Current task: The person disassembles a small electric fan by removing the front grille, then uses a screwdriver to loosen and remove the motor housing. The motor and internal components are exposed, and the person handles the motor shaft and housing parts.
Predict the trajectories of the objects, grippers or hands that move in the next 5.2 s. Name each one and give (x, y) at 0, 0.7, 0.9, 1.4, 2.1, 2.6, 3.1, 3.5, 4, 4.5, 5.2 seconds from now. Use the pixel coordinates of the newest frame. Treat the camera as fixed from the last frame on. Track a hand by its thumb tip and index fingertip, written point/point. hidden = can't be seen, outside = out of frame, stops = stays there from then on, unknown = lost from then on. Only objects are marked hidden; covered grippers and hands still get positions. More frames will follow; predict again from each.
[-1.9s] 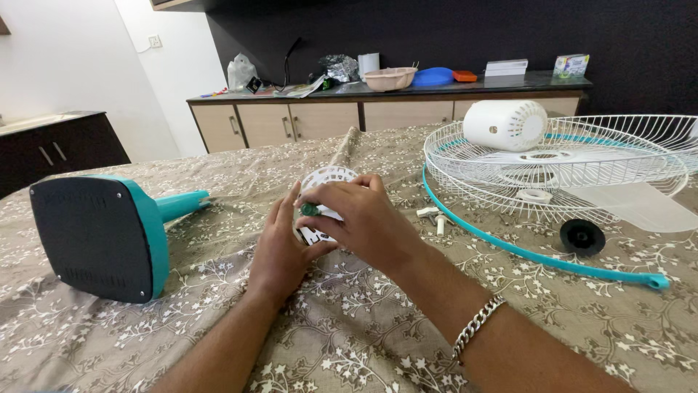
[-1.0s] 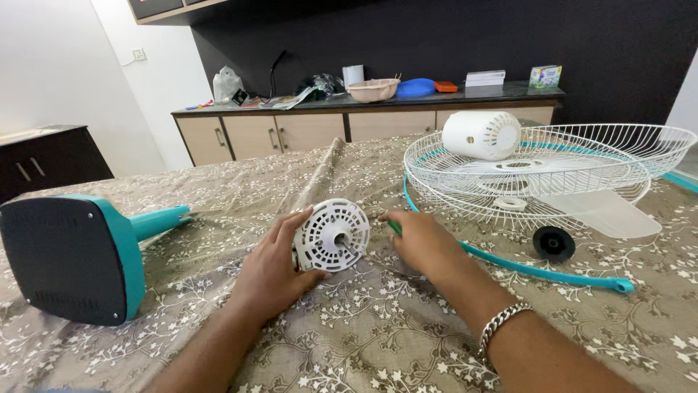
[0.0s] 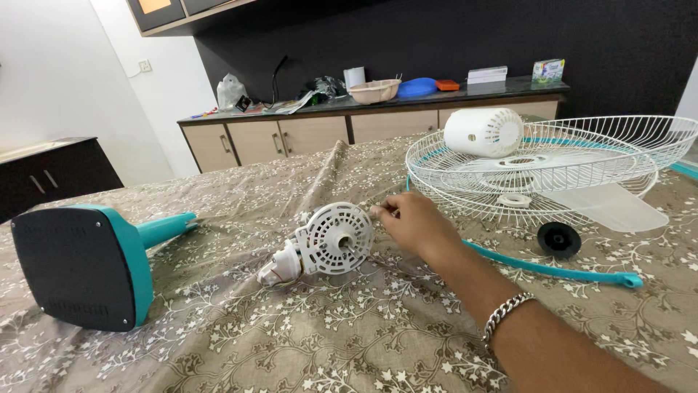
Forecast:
fan motor with white vented faceplate: (334, 239) (334, 239) (325, 245) (323, 247) (323, 244) (322, 245) (327, 237) (326, 237) (324, 243) (329, 243) (318, 251)
left hand: (76, 31)/(106, 32) outside/(71, 3) (43, 2)/(74, 11) (77, 73)/(112, 78) (275, 262)/(267, 227) (252, 246)/(256, 231) (271, 246)/(275, 234) (270, 245)/(274, 233) (267, 246)/(272, 234) (294, 249)/(291, 245) (288, 253)/(287, 237)
right hand: (372, 210)/(381, 214) (323, 206)/(344, 202) (306, 228)/(335, 199) (323, 274)/(333, 209) (325, 267)/(335, 205) (326, 266)/(334, 203) (316, 271)/(339, 220) (318, 264)/(339, 218) (342, 209)/(339, 202) (361, 226)/(366, 225) (324, 259)/(339, 241)

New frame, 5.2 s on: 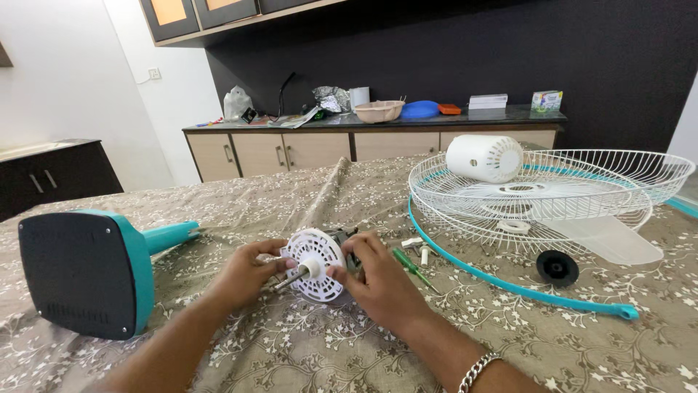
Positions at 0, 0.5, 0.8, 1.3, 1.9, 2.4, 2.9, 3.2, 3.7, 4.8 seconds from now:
fan motor with white vented faceplate: (322, 263) (328, 262) (331, 258) (328, 257) (329, 255) (322, 261) (317, 262) (325, 263) (316, 243) (316, 238)
left hand: (291, 263)/(290, 247) (307, 224)/(290, 240) (331, 264)/(289, 227) (301, 293)/(307, 219) (308, 268)/(252, 222) (298, 245)/(300, 266) (293, 233)/(297, 232) (310, 233)/(319, 231) (304, 212)/(308, 230) (311, 206)/(314, 219)
right hand: (328, 272)/(343, 254) (352, 243)/(381, 218) (354, 245)/(380, 226) (371, 244)/(375, 245) (337, 276)/(370, 254) (336, 295)/(371, 254) (368, 235)/(380, 229) (379, 224)/(392, 206) (388, 182)/(400, 180) (470, 170)/(504, 128)

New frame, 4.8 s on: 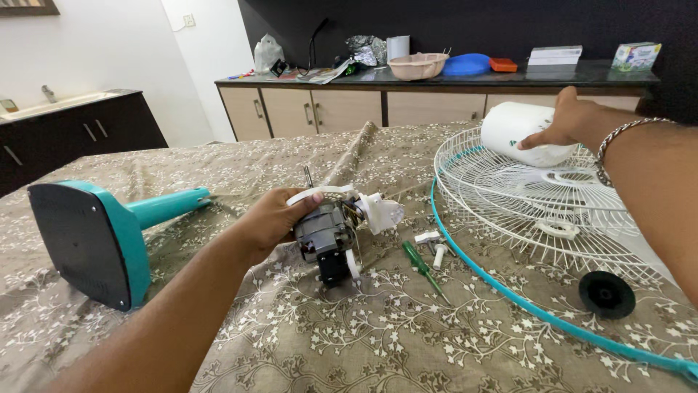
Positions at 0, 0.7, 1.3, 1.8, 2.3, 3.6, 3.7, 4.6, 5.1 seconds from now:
fan motor with white vented faceplate: (325, 231) (325, 236) (322, 243) (326, 236) (321, 243) (347, 214) (344, 213) (353, 215) (326, 225)
white cylindrical motor cover: (527, 134) (527, 137) (533, 142) (526, 149) stops
white plastic oscillation pin: (438, 255) (438, 255) (438, 255) (438, 255) (447, 258) (372, 213) (363, 215) (403, 196) (380, 212)
left hand: (319, 196)/(324, 208) (314, 198)/(315, 219) (312, 201)/(313, 222) (305, 198)/(306, 219) (297, 204)/(300, 223) (353, 216)/(321, 196) (349, 210)/(329, 197) (292, 200)/(277, 203) (315, 219)/(334, 234)
right hand: (515, 150)/(566, 99) (504, 159)/(521, 109) (510, 142)/(539, 103) (475, 116)/(477, 107) (452, 262)/(429, 256) (320, 267)/(373, 205) (315, 257)/(370, 203) (338, 214)/(395, 183) (338, 195)/(355, 211)

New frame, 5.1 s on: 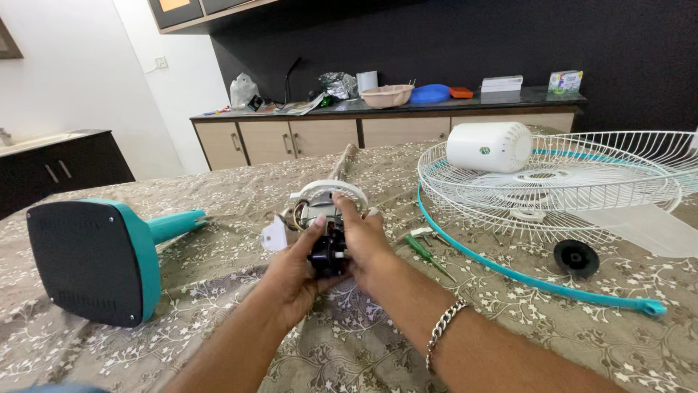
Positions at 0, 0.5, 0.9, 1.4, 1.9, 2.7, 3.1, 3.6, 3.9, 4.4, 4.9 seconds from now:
white plastic oscillation pin: (372, 213) (363, 218) (346, 250) (337, 253) stops
left hand: (316, 217)/(332, 233) (306, 219)/(319, 235) (309, 224)/(325, 242) (295, 227)/(319, 242) (294, 231)/(316, 237) (291, 231)/(313, 237) (289, 231)/(311, 237) (290, 231)/(310, 236) stops
right hand: (335, 195)/(349, 213) (369, 209)/(360, 237) (348, 247)/(350, 250) (345, 258)/(344, 253) (341, 249)/(343, 240) (345, 259)/(347, 247) (347, 258)/(345, 244) (345, 262)/(345, 243) (349, 259)/(345, 253) (350, 264)/(352, 237) (351, 255)/(351, 250)

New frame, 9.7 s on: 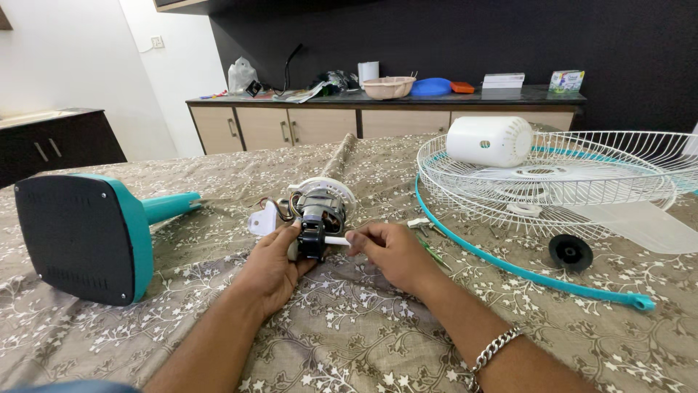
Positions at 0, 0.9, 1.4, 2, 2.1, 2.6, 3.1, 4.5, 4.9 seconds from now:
fan motor with white vented faceplate: (320, 213) (320, 210) (321, 211) (322, 213) (322, 213) (322, 211) (340, 218) (325, 224) (325, 222)
white plastic oscillation pin: (337, 240) (335, 237) (336, 240) (336, 241) (335, 241) (338, 239) hidden (371, 223) (370, 222)
left hand: (293, 224)/(309, 225) (292, 221)/(310, 222) (293, 221)/(309, 223) (295, 221)/(311, 223) (295, 219)/(311, 223) (294, 218)/(309, 223) (328, 230)/(303, 223) (287, 253)/(274, 232) (284, 190)/(286, 203)
right hand: (351, 240)/(351, 246) (345, 243)/(346, 242) (345, 244)/(349, 247) (345, 246)/(348, 249) (344, 247)/(347, 247) (343, 249)/(347, 243) (328, 259)/(360, 207) (375, 238)/(375, 209) (381, 189)/(385, 174)

